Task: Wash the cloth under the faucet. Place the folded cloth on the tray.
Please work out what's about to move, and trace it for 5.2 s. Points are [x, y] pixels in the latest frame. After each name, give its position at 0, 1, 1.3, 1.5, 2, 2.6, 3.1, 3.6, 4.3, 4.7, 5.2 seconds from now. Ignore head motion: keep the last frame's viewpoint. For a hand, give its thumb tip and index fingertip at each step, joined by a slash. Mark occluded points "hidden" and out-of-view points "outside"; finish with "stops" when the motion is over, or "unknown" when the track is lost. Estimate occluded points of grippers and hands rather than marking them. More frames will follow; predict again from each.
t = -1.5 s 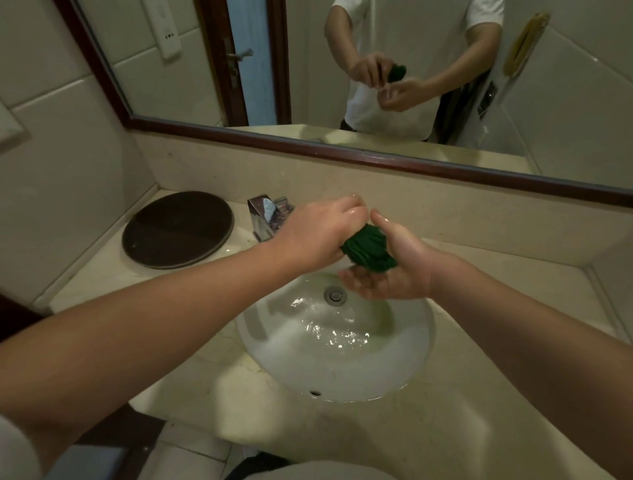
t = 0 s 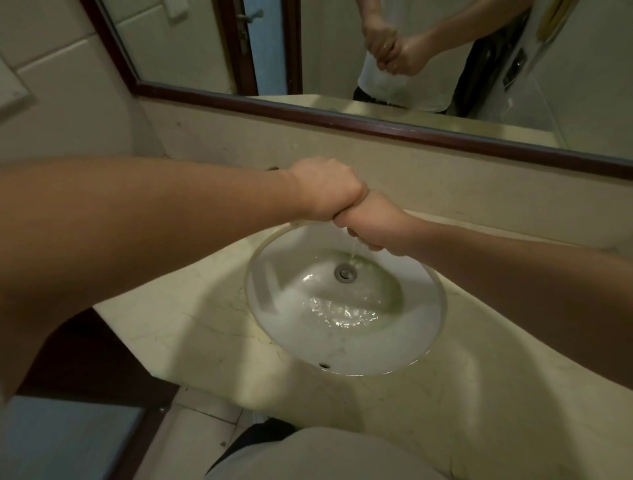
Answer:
dark green cloth: hidden [338, 239] [334, 252] [334, 238] [324, 218] [296, 216] [301, 198] [299, 212] [279, 219] [283, 219] [295, 219]
left hand: [342, 201]/[350, 198] [336, 255]/[331, 231] [329, 247]/[328, 241] [286, 253]/[299, 236] [303, 175]/[312, 167] [273, 192]/[286, 179] [251, 188]/[257, 184] [241, 146]/[249, 147] [267, 159]/[278, 169] [289, 154]/[293, 159] [295, 156]/[313, 163]
right hand: [341, 225]/[345, 222] [351, 248]/[343, 261] [347, 245]/[341, 246] [364, 219]/[356, 225] [314, 154]/[308, 153] [343, 93]/[350, 100] [383, 113]/[390, 128] [399, 126]/[395, 134] [329, 154]/[316, 155] [297, 151]/[293, 149] [304, 150]/[298, 143]

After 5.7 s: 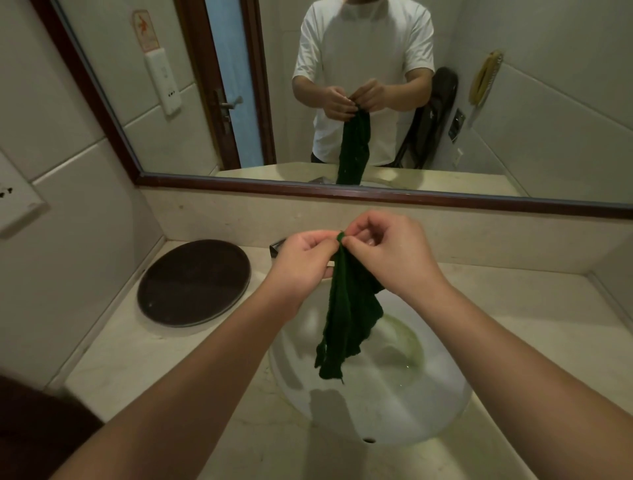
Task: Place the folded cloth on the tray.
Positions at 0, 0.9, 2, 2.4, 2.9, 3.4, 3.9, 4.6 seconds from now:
dark green cloth: [349, 305] [328, 284] [285, 268] [229, 232] [192, 365] [217, 399] [227, 395] [226, 373]
left hand: [339, 241]/[356, 240] [300, 225]/[319, 228] [227, 196]/[246, 195] [155, 168]/[174, 171] [137, 360]/[153, 364] [173, 357]/[187, 359] [196, 355]/[189, 340] [201, 380]/[203, 378]
right hand: [345, 237]/[344, 234] [370, 266]/[365, 268] [336, 199]/[337, 202] [272, 165]/[271, 168] [246, 374]/[243, 377] [251, 355]/[252, 357] [256, 346]/[260, 340] [257, 381]/[257, 381]

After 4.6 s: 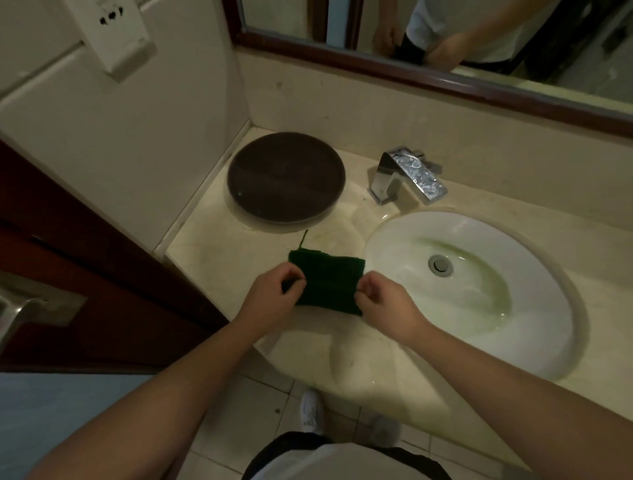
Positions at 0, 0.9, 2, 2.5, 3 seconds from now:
dark green cloth: [328, 281] [329, 277] [334, 246] [308, 191] [307, 189]
left hand: [303, 282]/[306, 280] [317, 263]/[308, 253] [327, 241]/[331, 228] [289, 191]/[285, 181] [290, 191]/[283, 180]
right hand: [359, 295]/[359, 295] [344, 268]/[354, 274] [355, 231]/[342, 252] [328, 176]/[330, 174] [321, 179]/[330, 169]

